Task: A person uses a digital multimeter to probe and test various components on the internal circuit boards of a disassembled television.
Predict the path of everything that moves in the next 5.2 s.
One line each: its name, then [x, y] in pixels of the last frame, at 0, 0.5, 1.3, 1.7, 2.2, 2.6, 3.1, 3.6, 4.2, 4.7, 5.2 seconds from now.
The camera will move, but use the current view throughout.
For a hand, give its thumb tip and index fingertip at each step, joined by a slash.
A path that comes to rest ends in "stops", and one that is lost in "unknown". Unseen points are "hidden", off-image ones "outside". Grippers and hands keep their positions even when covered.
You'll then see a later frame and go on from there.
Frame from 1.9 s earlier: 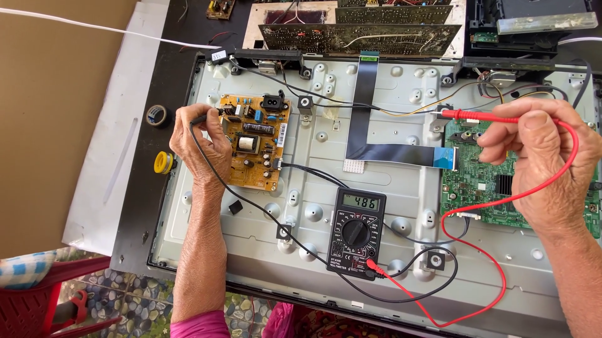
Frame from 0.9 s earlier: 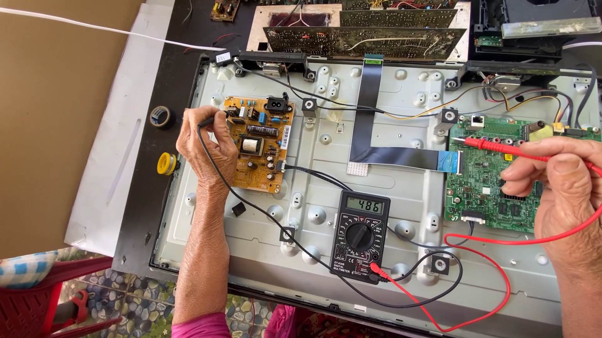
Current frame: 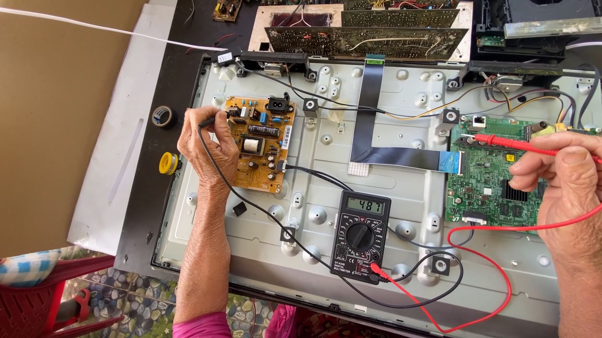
red multimeter probe: [512, 144] [510, 144] [514, 143] [512, 141] [512, 142] [556, 133] [572, 110] [557, 83] [530, 80] [526, 82] [527, 84]
right hand: [574, 147]/[538, 145] [574, 148]/[539, 143] [570, 145]/[539, 143] [571, 144]/[541, 142] [571, 144]/[542, 141] outside/[587, 134] [593, 111]/[582, 107] [572, 73]/[555, 72] [547, 76]/[536, 74] [545, 80]/[536, 76] [548, 80]/[534, 81]

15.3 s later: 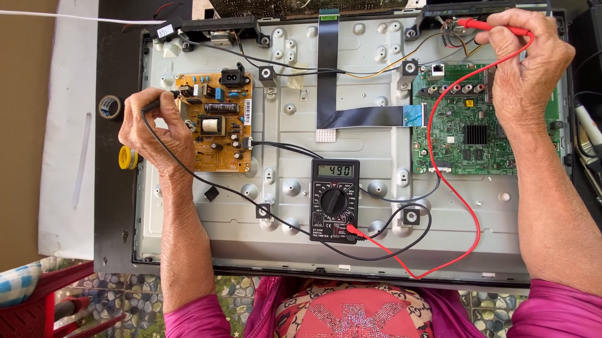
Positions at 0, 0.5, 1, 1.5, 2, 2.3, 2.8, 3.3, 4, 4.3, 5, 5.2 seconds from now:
red multimeter probe: [486, 26] [484, 24] [487, 26] [482, 27] [480, 28] [479, 28] [478, 28] [480, 27] [474, 29] [485, 26] stops
black multimeter probe: [153, 105] [153, 107] [159, 112] [162, 119] [166, 122] stops
left hand: [161, 90]/[168, 94] [163, 91]/[169, 95] [168, 99]/[171, 100] [170, 103]/[170, 105] [173, 106]/[174, 110] stops
right hand: [496, 28]/[490, 22] [498, 21]/[493, 21] [497, 23]/[490, 22] [492, 26]/[487, 23] [489, 26]/[482, 26] [489, 29]/[482, 25] [488, 29]/[482, 27] [488, 29]/[481, 25] [478, 33]/[471, 23] [496, 24]/[488, 22] stops

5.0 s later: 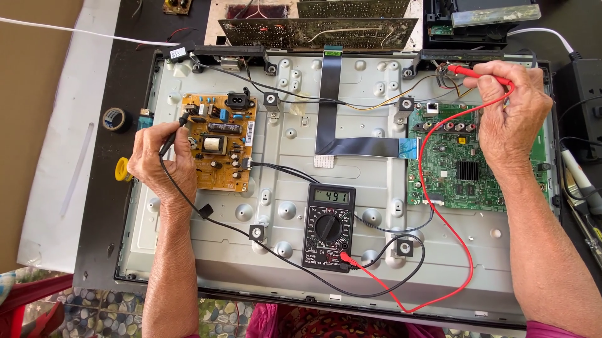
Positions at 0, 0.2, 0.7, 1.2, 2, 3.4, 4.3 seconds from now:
right hand: [485, 73]/[477, 71] [485, 72]/[479, 69] [485, 72]/[478, 72] [485, 72]/[475, 70] [490, 71]/[476, 74] [469, 77]/[476, 73] [475, 76]/[477, 73]

